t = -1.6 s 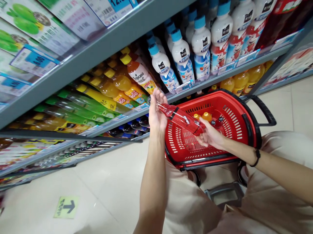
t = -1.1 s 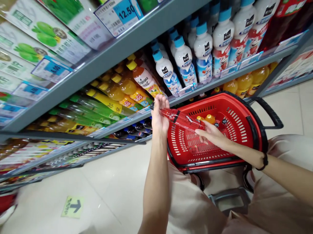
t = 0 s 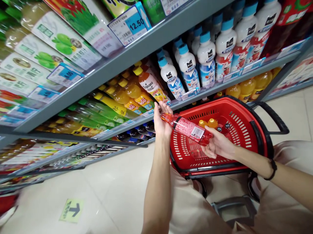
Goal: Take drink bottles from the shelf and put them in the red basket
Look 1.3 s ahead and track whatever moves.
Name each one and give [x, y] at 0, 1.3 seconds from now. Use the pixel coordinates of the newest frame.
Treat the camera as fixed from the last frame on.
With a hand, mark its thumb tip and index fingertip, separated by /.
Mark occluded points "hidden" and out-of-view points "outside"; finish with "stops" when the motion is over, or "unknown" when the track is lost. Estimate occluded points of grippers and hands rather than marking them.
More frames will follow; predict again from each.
red drink bottle with dark cap: [187, 129] [193, 131]
left hand: [155, 104]/[158, 103] [171, 108]/[174, 112]
right hand: [204, 127]/[204, 151] [204, 150]/[205, 145]

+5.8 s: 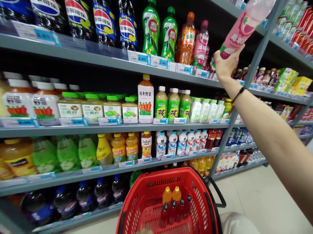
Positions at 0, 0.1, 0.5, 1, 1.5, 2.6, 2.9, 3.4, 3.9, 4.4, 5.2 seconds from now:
pink and green labeled soda bottle: [240, 33] [236, 44] [186, 178] [177, 198] [170, 196] [173, 203] [173, 205] [173, 205] [171, 204] [172, 206] [172, 207]
right hand: [218, 50]/[229, 49] [214, 65]/[223, 61] [183, 199]/[184, 182] [187, 218]/[178, 215] [182, 232]/[177, 214] outside/[176, 227] outside/[176, 226] outside/[176, 227] outside/[175, 228] outside/[172, 227] outside/[174, 229]

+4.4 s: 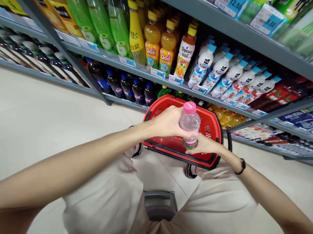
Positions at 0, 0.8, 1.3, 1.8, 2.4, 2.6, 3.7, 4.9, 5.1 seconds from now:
pink and green labeled soda bottle: [190, 126] [189, 126] [189, 126] [189, 125] [188, 120] [189, 119] [194, 117] [190, 121] [189, 123]
left hand: [195, 136]/[195, 124] [195, 135]/[195, 126] [195, 135]/[195, 126] [197, 132]/[193, 121] [192, 115]/[190, 110] [189, 108]/[189, 106] [187, 101]/[185, 109] [189, 103]/[185, 114] [191, 109]/[193, 110]
right hand: [186, 153]/[181, 138] [186, 154]/[182, 140] [186, 154]/[182, 141] [184, 156]/[181, 142] [184, 156]/[182, 144] [189, 154]/[183, 146] [204, 129]/[185, 140] unknown

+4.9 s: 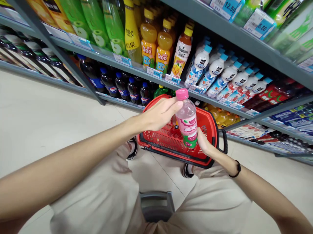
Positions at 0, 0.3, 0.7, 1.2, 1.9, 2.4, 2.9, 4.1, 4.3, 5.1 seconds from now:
pink and green labeled soda bottle: [187, 120] [186, 122] [184, 125] [185, 125] [185, 125] stops
left hand: [186, 102]/[182, 113] [187, 107]/[190, 109] [190, 131]/[191, 116] [188, 134]/[190, 120] [188, 135]/[188, 121] [188, 134]/[188, 122] [188, 134]/[187, 122] [187, 133]/[184, 122] stops

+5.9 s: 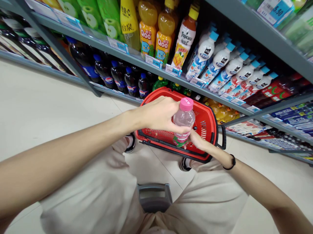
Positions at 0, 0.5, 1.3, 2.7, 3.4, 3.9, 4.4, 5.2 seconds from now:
left hand: [187, 128]/[184, 117] [187, 129]/[184, 118] [187, 129]/[184, 118] [187, 129]/[182, 119] [188, 129]/[180, 120] [188, 129]/[179, 120] [188, 129]/[176, 120] [188, 128]/[185, 117]

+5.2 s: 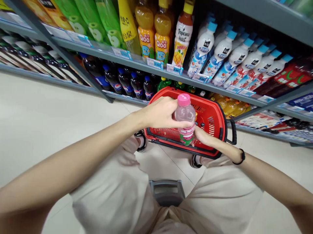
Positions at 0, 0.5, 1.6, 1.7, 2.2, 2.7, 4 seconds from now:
pink and green labeled soda bottle: [185, 120] [187, 112] [186, 107] [186, 107] [188, 110] [188, 117] hidden
left hand: [191, 124]/[188, 113] [194, 97]/[189, 97] [193, 92]/[189, 94] [193, 96]/[190, 94] [193, 111]/[193, 97] [191, 124]/[191, 110] unknown

